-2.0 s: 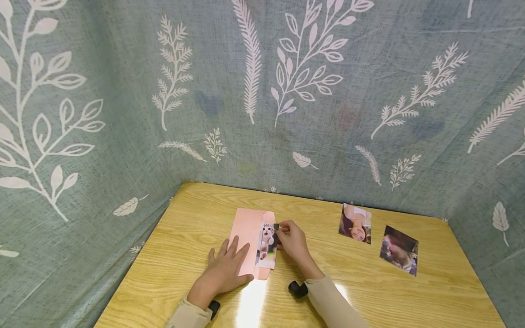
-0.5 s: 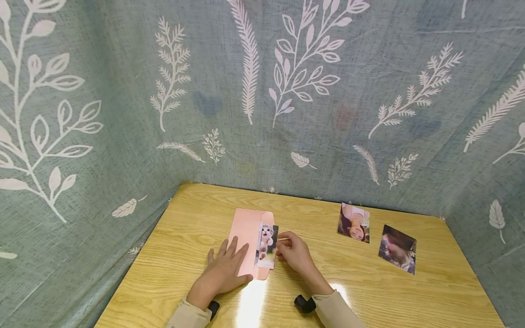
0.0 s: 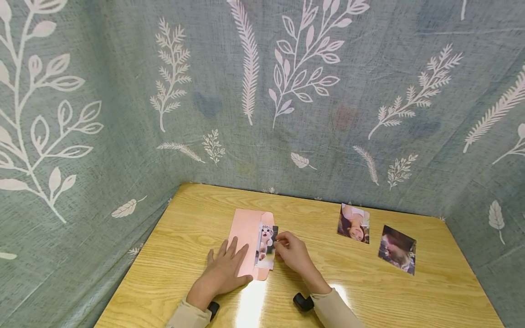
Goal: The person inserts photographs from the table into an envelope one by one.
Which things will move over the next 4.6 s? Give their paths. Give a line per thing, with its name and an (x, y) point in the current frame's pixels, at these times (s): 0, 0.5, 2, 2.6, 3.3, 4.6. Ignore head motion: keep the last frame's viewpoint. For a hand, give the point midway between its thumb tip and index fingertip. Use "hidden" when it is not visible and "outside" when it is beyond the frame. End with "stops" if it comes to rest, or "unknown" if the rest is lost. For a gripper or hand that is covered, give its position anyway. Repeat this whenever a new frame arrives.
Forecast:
right hand: (268, 243) (267, 241) (270, 238) (269, 237) (262, 236) (257, 236)

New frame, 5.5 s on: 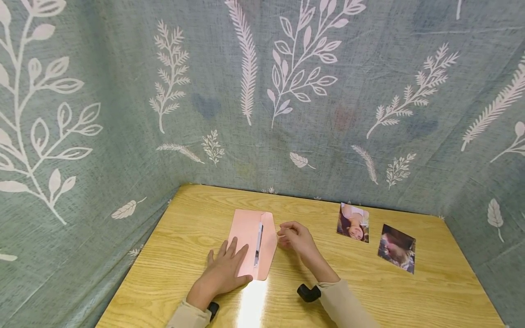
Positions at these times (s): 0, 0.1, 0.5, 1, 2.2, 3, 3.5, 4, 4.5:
photo of woman in light top: (354, 222) (354, 222) (354, 222) (354, 222) (353, 222) (352, 223) (346, 223) (333, 226) (315, 229)
right hand: (275, 229) (281, 227) (308, 221) (347, 209) (361, 216) (364, 211) (358, 210) (345, 211) (326, 212)

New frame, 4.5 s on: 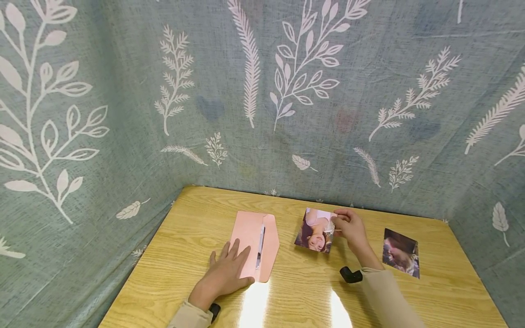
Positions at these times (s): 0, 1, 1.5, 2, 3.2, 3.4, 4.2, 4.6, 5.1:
photo of woman in light top: (317, 231) (285, 236) (278, 241) (274, 243) (269, 246) stops
right hand: (328, 214) (295, 221) (286, 225) (281, 226) (271, 227) (269, 228) (265, 229) (269, 229) (272, 237)

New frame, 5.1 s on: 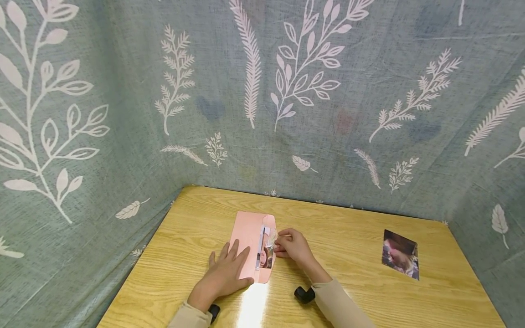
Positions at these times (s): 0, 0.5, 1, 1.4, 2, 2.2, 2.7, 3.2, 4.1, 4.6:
right hand: (272, 238) (270, 239) (266, 240) (263, 240) (260, 240) (260, 240) (259, 240) (258, 240) (295, 233) (336, 230)

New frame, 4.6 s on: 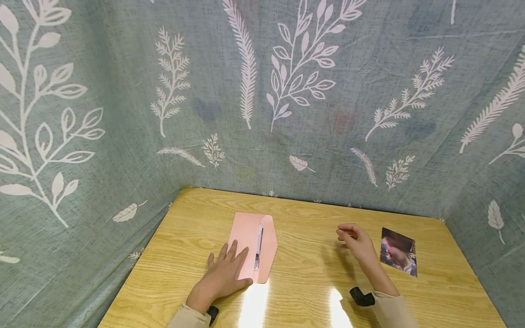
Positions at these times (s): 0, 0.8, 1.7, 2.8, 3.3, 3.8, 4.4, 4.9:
dark purple photo: (399, 251) (399, 251) (398, 251) (399, 252) (400, 252) (395, 252) (372, 245) (343, 241)
right hand: (333, 229) (413, 239) (407, 246) (408, 246) (412, 244) (411, 246) (386, 238) (357, 231)

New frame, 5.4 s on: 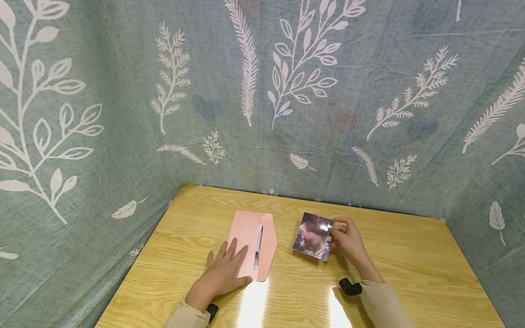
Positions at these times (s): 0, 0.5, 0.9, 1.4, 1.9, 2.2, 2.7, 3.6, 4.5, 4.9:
dark purple photo: (313, 237) (293, 236) (285, 236) (276, 238) (272, 242) (269, 243) (266, 244) stops
right hand: (327, 225) (304, 223) (296, 222) (285, 225) (278, 227) (273, 228) (267, 228) (263, 229) (269, 230) (269, 234)

